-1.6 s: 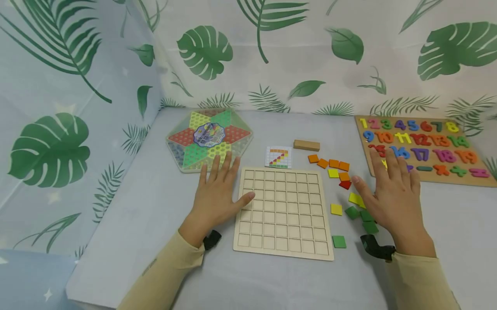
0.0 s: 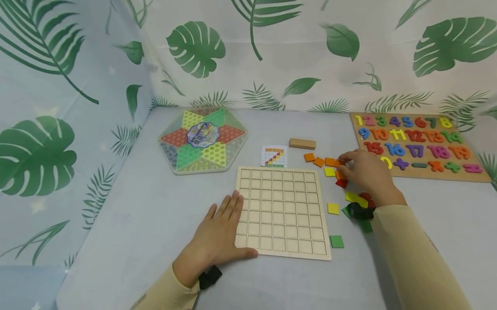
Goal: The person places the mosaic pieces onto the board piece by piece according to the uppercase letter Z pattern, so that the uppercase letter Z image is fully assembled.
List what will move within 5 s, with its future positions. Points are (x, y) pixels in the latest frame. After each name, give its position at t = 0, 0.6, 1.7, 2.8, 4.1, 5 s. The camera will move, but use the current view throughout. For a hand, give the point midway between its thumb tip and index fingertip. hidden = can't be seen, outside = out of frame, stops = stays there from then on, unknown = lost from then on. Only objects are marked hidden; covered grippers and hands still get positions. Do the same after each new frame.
orange square tile: (339, 163) (339, 164) (262, 168) (257, 172) stops
right hand: (346, 166) (347, 166) (270, 168) (264, 171) (315, 158) (307, 160)

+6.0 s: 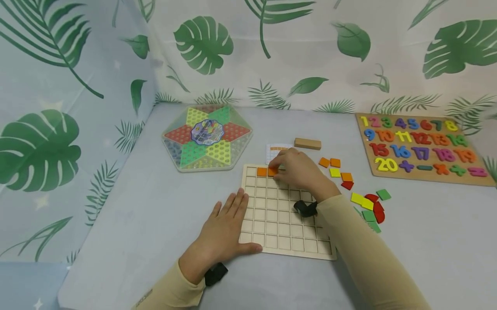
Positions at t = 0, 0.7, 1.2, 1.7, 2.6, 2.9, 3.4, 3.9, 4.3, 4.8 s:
orange square tile: (324, 162) (324, 162) (324, 162) (324, 162) (310, 164) (294, 170) (283, 174) stops
right hand: (279, 172) (289, 167) (318, 161) (332, 164) (318, 164) (303, 171) (292, 174) (291, 174) (303, 169) (325, 163)

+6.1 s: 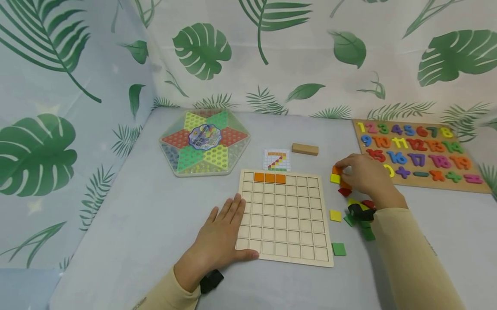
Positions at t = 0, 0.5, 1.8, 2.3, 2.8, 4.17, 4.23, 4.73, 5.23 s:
orange square tile: (337, 170) (336, 168) (291, 179) stops
orange square tile: (346, 183) (346, 183) (346, 183) hidden hidden (345, 182) (344, 182) (323, 178) (306, 180)
right hand: (347, 172) (344, 170) (299, 179) (307, 176) (331, 176) (351, 183) (350, 183) (330, 179) (313, 180)

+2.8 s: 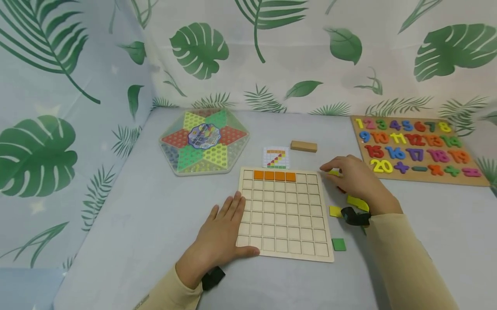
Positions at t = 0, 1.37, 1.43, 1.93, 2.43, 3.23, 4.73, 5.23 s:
orange square tile: hidden (344, 179) (342, 178) (322, 175) (305, 177) stops
right hand: (330, 173) (350, 180) (349, 179) (329, 176) (312, 177) (309, 178) (338, 175) (335, 178)

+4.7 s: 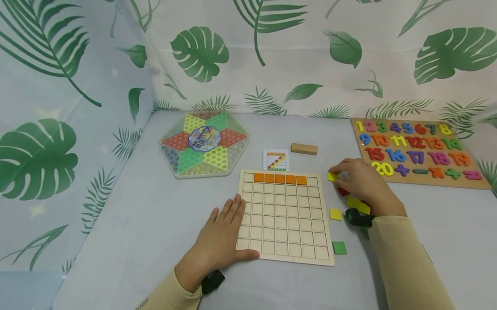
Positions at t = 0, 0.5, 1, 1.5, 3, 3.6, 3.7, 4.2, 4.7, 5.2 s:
yellow square tile: (332, 177) (329, 180) (315, 187) (304, 189) stops
red quarter-circle tile: (342, 192) (342, 192) (342, 192) (342, 192) (342, 192) (343, 190) (343, 189) (338, 188) (313, 185) (293, 188)
right hand: (338, 177) (335, 180) (320, 188) (311, 191) (336, 191) (347, 193) (347, 193) (344, 190) (320, 187) (300, 189)

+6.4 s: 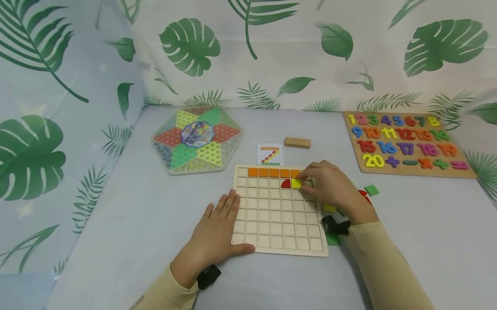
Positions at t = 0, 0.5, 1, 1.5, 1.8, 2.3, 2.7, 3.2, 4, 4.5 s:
yellow square tile: (328, 208) (328, 208) (328, 205) (329, 205) (324, 201) (299, 196) (287, 193) stops
right hand: (307, 185) (320, 190) (332, 203) (335, 207) (331, 202) (308, 197) (295, 195) (293, 194) (321, 191) (353, 192)

